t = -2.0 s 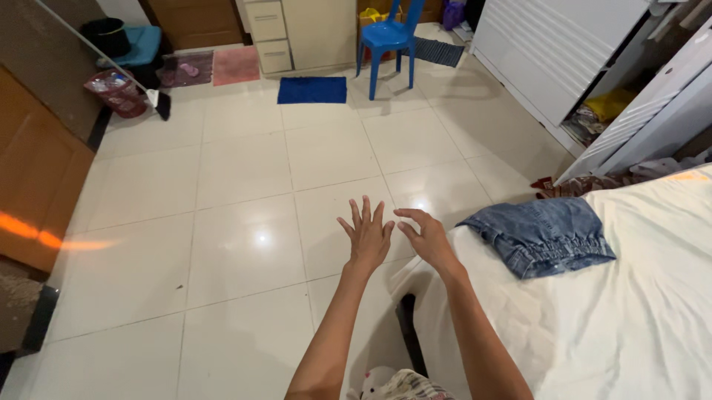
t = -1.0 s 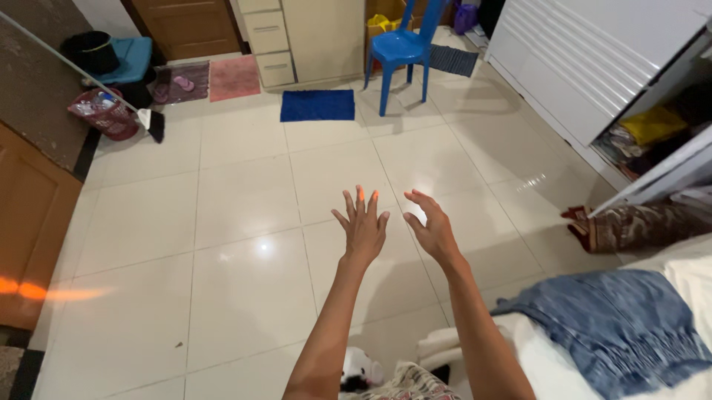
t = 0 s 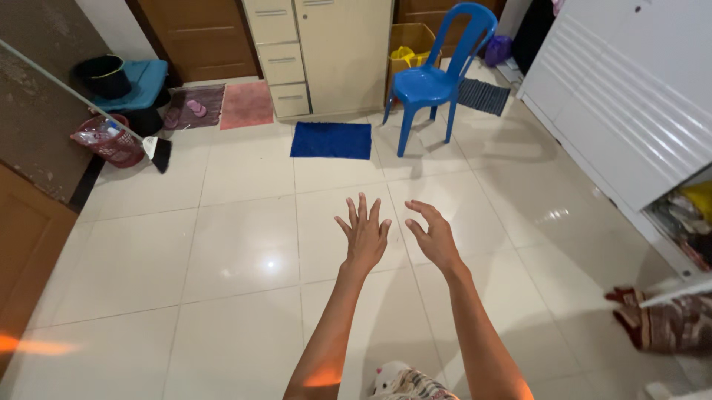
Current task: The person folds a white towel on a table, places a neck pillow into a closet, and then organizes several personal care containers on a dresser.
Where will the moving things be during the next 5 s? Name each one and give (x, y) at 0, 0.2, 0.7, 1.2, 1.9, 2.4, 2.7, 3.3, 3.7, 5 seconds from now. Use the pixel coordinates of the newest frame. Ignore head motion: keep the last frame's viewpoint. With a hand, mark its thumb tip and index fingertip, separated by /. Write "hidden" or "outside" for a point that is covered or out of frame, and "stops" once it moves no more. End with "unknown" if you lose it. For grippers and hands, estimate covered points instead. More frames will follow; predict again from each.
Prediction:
left hand: (389, 220)/(378, 200) (399, 196)/(387, 178) (386, 159)/(376, 146) (357, 100)/(350, 88) (387, 66)/(381, 56) (439, 46)/(435, 36) (457, 46)/(455, 36) (477, 19)/(476, 12) (483, 19)/(481, 12) (492, 46)/(478, 40)
right hand: (407, 220)/(407, 202) (420, 188)/(419, 173) (402, 147)/(401, 136) (365, 89)/(364, 79) (394, 55)/(395, 46) (450, 31)/(453, 23) (467, 29)/(470, 23) (482, 4)/outside (487, 3)/outside (490, 33)/(494, 31)

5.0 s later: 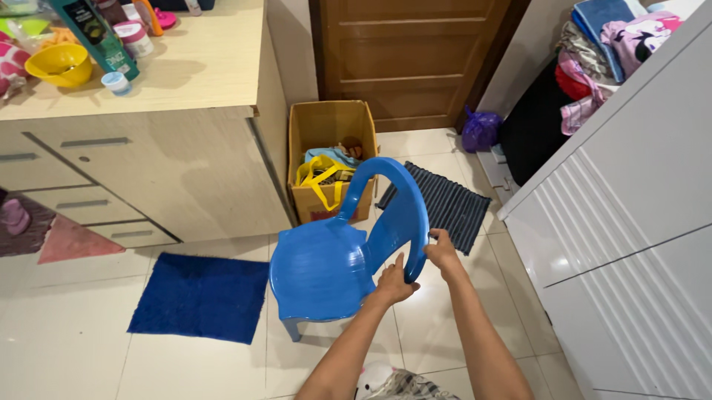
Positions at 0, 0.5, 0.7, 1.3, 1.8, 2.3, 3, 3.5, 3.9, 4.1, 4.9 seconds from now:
blue plastic chair: (347, 256) (306, 261) (286, 261) (245, 277) (247, 295) (253, 293) (242, 297) (176, 295) (178, 308) (200, 306) (194, 279)
left hand: (419, 287)/(399, 253) (321, 296)/(323, 280) (271, 293)/(272, 281) (156, 311)/(176, 298) (148, 369)/(169, 354) (157, 347)/(127, 337) (125, 348)/(122, 340) (1, 355)/outside (13, 360)/(13, 350) (48, 360)/(44, 354) (81, 352)/(82, 356)
right hand: (423, 246)/(434, 231) (378, 236)/(354, 205) (336, 244)/(318, 230) (248, 285)/(234, 279) (241, 364)/(231, 332) (286, 284)/(298, 247) (278, 289)/(279, 289) (203, 305)/(210, 303) (197, 307)/(204, 305) (224, 306)/(238, 286) (216, 217)/(210, 211)

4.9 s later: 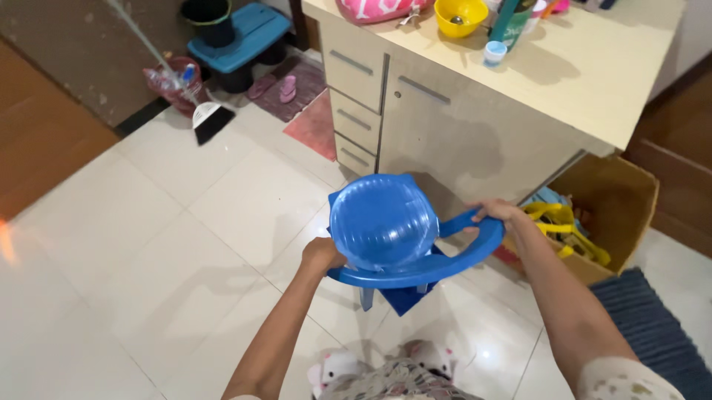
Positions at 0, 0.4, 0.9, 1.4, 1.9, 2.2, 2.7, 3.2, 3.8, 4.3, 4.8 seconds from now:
blue plastic chair: (389, 236) (407, 221) (420, 230) (408, 245) (361, 272) (343, 280) (346, 278) (350, 276) (357, 270) (351, 274) (352, 266)
left hand: (337, 258)/(333, 259) (373, 244)/(373, 253) (405, 257)/(399, 261) (383, 278)/(378, 281) (300, 282)/(295, 287) (288, 288)/(276, 281) (287, 291)/(280, 284) (292, 287)/(290, 279) (304, 283)/(300, 272) (358, 298)/(350, 304) (321, 255)/(314, 264)
right hand: (478, 221)/(469, 207) (478, 161)/(470, 147) (498, 181)/(508, 162) (494, 215)/(509, 194) (436, 283)/(461, 266) (407, 304)/(421, 274) (416, 287)/(423, 287) (432, 285)/(436, 280) (439, 288)/(447, 282) (391, 299)/(414, 328) (344, 290)/(361, 318)

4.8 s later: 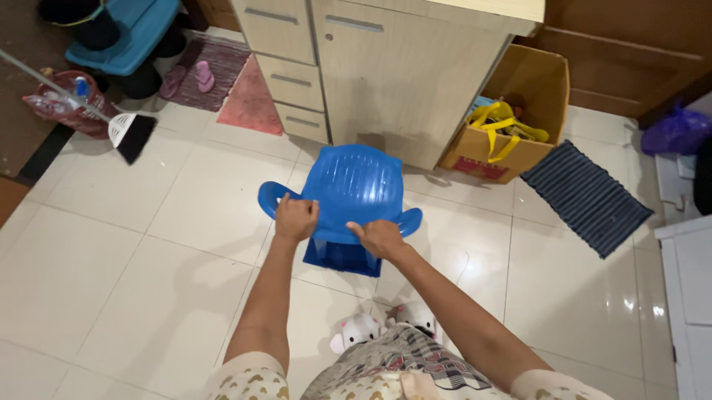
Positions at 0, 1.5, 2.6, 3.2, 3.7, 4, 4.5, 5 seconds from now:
blue plastic chair: (349, 200) (344, 194) (342, 194) (337, 182) (318, 192) stops
left hand: (317, 201)/(312, 213) (280, 193)/(268, 172) (346, 197)/(334, 201) (355, 188)/(352, 194) (372, 180)/(362, 155) (423, 115)/(411, 79) (513, 86)/(506, 43) (499, 67)/(491, 31)
right hand: (349, 226)/(372, 245) (395, 220)/(409, 213) (386, 210)/(392, 207) (381, 192)/(381, 202) (393, 183)/(397, 177) (441, 124)/(449, 108) (529, 91)/(539, 69) (517, 77)/(527, 53)

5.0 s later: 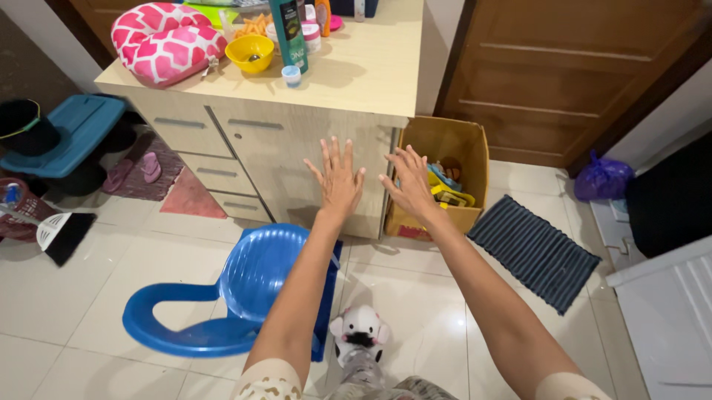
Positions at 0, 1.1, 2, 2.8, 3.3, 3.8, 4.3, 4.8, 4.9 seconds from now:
small clear spray bottle: (359, 10) (359, 10) (359, 10) (358, 1) (347, 5) (336, 20) (334, 9) stops
dark navy box: (347, 8) (347, 8) (347, 8) (347, 8) (347, 8) (347, 8) (347, 8) outside outside
left hand: (364, 171)/(348, 141) (369, 78)/(358, 60) (364, 40)/(358, 18) (355, 36)/(346, 15) (351, 31)/(342, 6) (356, 22)/(358, 6) (366, 18)/outside (365, 17)/outside (368, 15)/outside
right hand: (382, 179)/(388, 156) (370, 78)/(372, 63) (369, 30)/(371, 15) (349, 16)/(360, 12) (344, 20)/(350, 16) (343, 38)/(339, 31) outside outside outside

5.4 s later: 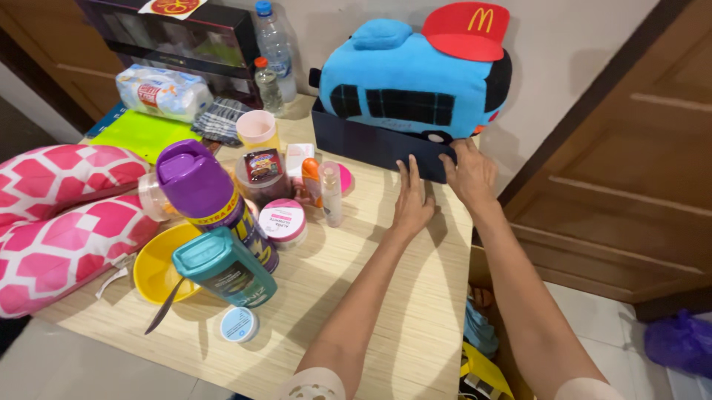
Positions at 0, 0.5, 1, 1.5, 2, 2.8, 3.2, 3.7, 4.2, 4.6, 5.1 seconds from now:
dark navy box: (380, 147) (399, 151) (413, 151) (413, 151) (413, 151) (413, 151) (413, 151) (408, 152) (425, 156) stops
blue bus plush toy: (409, 87) (409, 87) (409, 87) (448, 75) (450, 56) (446, 76) stops
red McDonald's visor cap: (466, 31) (466, 31) (466, 31) (466, 31) (466, 31) (466, 31) (466, 31) (466, 31) (466, 31) (466, 31) (482, 8)
left hand: (428, 197)/(406, 152) (432, 193)/(416, 150) (394, 111)/(351, 97) (386, 79)/(341, 70) (390, 65)/(344, 44) (396, 116)/(360, 96) (395, 138)/(359, 123) (419, 154)/(377, 130) (438, 155)/(399, 125) (467, 96)/(443, 54) (459, 105)/(443, 65)
right hand: (443, 156)/(454, 146) (469, 160)/(479, 150) (495, 112)/(556, 76) (463, 132)/(520, 55) (467, 123)/(520, 74) (451, 143)/(470, 101) (445, 187)/(441, 150) (447, 151)/(450, 142) (492, 151)/(488, 147) (548, 48)/(564, 11) (503, 8)/outside

